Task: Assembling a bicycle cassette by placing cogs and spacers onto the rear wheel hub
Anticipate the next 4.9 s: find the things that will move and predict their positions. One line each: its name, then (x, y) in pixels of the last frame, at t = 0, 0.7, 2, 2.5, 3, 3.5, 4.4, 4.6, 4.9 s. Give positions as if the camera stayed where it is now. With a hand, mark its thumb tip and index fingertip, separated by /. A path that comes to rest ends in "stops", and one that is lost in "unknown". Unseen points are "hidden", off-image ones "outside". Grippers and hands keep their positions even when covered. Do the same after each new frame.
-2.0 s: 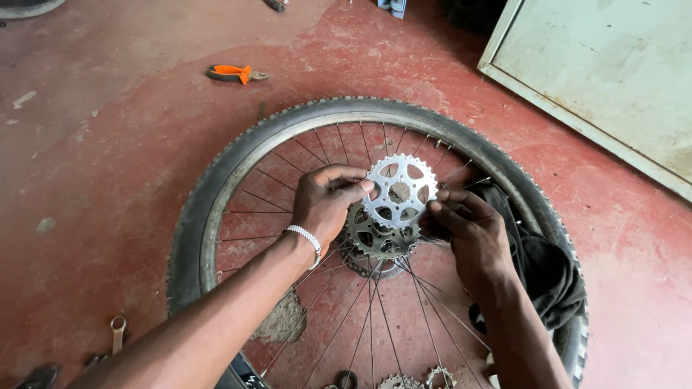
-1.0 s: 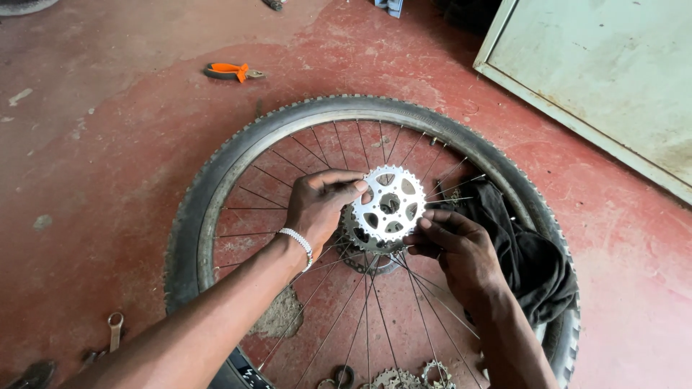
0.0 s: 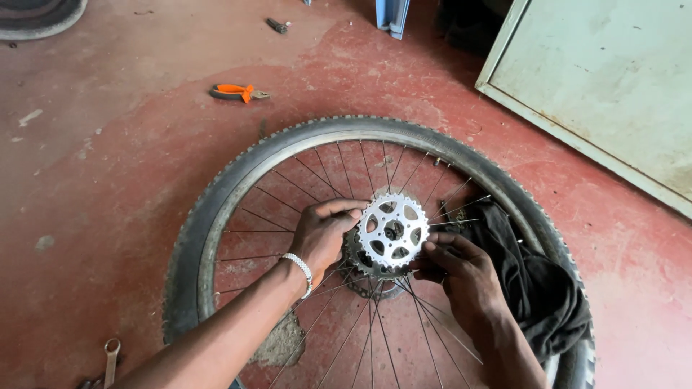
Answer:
large silver cassette cog: (394, 230) (397, 255) (397, 247) (393, 239) (388, 240) stops
left hand: (357, 216)/(368, 207) (377, 225)/(373, 221) (368, 245)/(363, 234) (376, 255)/(362, 244) (363, 236)/(354, 229) (362, 236)/(355, 223) (368, 232)/(363, 227) (369, 230)/(363, 226) (365, 238)/(355, 227)
right hand: (427, 245)/(424, 242) (422, 232)/(421, 231) (422, 224)/(425, 222) (420, 249)/(426, 248) (416, 241)/(420, 234) (414, 238)/(417, 233) (420, 252)/(414, 245) (419, 249)/(418, 241) (417, 235)/(419, 233)

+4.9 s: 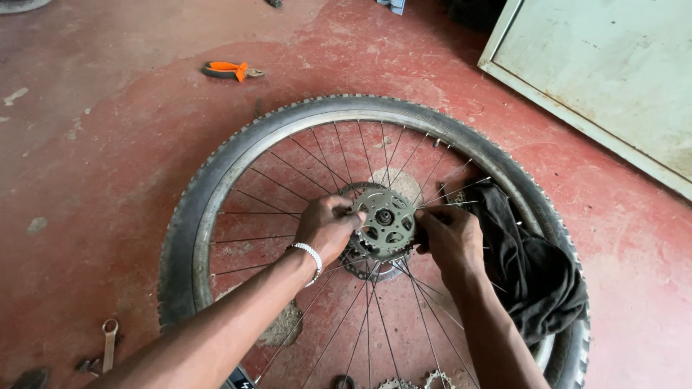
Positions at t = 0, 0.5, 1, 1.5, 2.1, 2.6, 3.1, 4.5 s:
large silver cassette cog: (384, 221) (381, 221) (381, 225) (381, 226) (385, 239) stops
thin metal spacer ring: hidden hidden hidden (333, 221) (379, 219) (396, 205) (384, 217) hidden
left hand: (362, 219)/(353, 208) (366, 219)/(352, 211) (358, 229)/(349, 209) (333, 178)/(361, 190) (373, 200)/(378, 198) (392, 216)/(392, 205) (381, 223)/(392, 201) (379, 233)/(383, 214)
right hand: (415, 216)/(417, 214) (400, 207)/(411, 206) (405, 224)/(415, 214) (408, 221)/(414, 217) (385, 217)/(392, 215) (399, 205)/(403, 195) (407, 221)/(409, 219) (405, 241)/(417, 239)

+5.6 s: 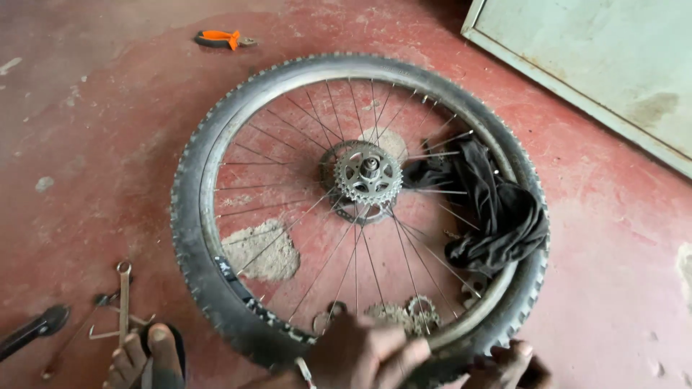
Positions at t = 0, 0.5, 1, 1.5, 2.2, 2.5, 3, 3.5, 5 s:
medium silver cassette cog: hidden hidden (377, 311) (364, 312) (366, 309) (362, 304) (368, 287) (370, 288) (355, 261)
bunch of loose metal cogs: (387, 318) (387, 318) (387, 318) (364, 331) (368, 328) (369, 321) (369, 308) (369, 310) (419, 300)
left hand: (425, 347)/(386, 361) (348, 362)/(356, 346) (347, 299)/(345, 296) (351, 322)/(334, 314) (362, 316)/(359, 315) (363, 302)/(362, 304) (361, 282)/(362, 287) (357, 274)/(356, 292) (348, 247)/(352, 255)

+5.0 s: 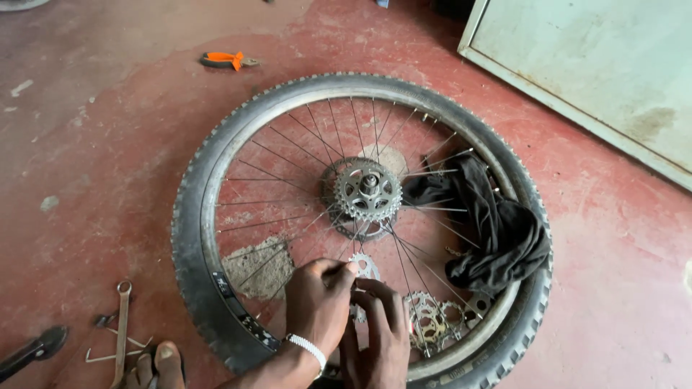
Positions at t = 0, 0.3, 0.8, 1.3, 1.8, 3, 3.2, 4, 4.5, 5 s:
medium silver cassette cog: (360, 279) (367, 257) (369, 241) (355, 229) (355, 236) (361, 221) (359, 222) (362, 214) (360, 214) (355, 208)
left hand: (352, 265)/(357, 273) (345, 249)/(344, 236) (350, 226)/(352, 214) (333, 198)/(348, 211) (341, 225)/(349, 202) (348, 196)/(357, 191) (345, 198)/(354, 192) (334, 196)/(349, 185) (339, 203)/(344, 189) (332, 199)/(337, 183)
right hand: (346, 319)/(350, 293) (380, 279)/(407, 257) (394, 250)/(379, 262) (374, 250)/(375, 237) (371, 251)/(377, 246) (391, 206)/(381, 219) (386, 211)/(377, 225) (386, 213)/(377, 217) (383, 218)/(385, 215) (376, 224)/(380, 220)

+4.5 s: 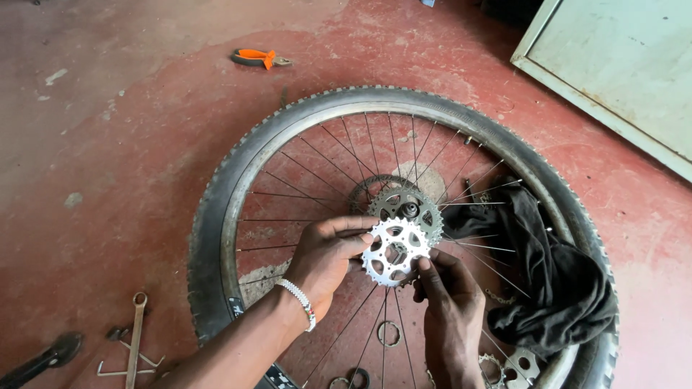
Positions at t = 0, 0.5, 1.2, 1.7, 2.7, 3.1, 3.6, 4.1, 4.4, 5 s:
medium silver cassette cog: (396, 253) (391, 246) (394, 245) (396, 246) (394, 246) (394, 245) (398, 248) (399, 249) (410, 232) (411, 224)
left hand: (373, 239)/(379, 222) (365, 235)/(372, 216) (367, 234)/(376, 215) (372, 235)/(381, 215) (371, 233)/(381, 213) (372, 233)/(381, 212) (374, 234)/(378, 218) (381, 249)/(372, 241) (385, 236)/(382, 225) (389, 236)/(381, 223)
right hand: (422, 261)/(423, 255) (413, 266)/(416, 259) (416, 267)/(420, 260) (417, 270)/(421, 262) (413, 271)/(416, 264) (413, 269)/(416, 265) (422, 268)/(423, 259) (417, 268)/(424, 263) (437, 242)/(439, 227) (434, 226)/(443, 218)

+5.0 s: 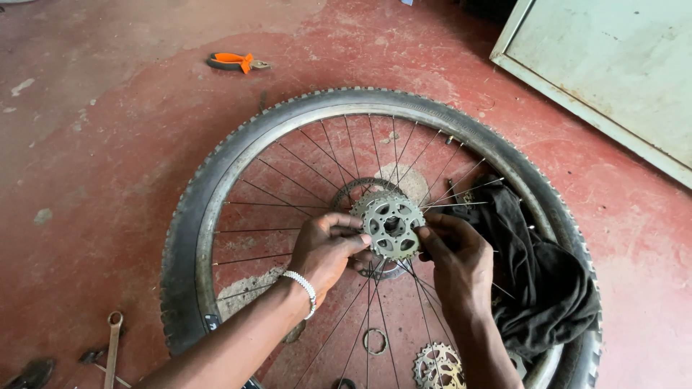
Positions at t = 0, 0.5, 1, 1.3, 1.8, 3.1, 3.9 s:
medium silver cassette cog: (394, 226) (365, 224) (324, 222) (323, 223) (328, 223) (333, 230) (381, 223)
left hand: (371, 239)/(364, 226) (341, 222)/(340, 216) (297, 217)/(299, 215) (298, 216)/(299, 213) (303, 220)/(302, 214) (310, 226)/(304, 221) (358, 229)/(354, 217)
right hand: (417, 227)/(426, 218) (418, 228)/(424, 223) (381, 223)/(383, 203) (407, 222)/(402, 200) (392, 234)/(396, 206) (390, 226)/(393, 202) (408, 219)/(409, 212)

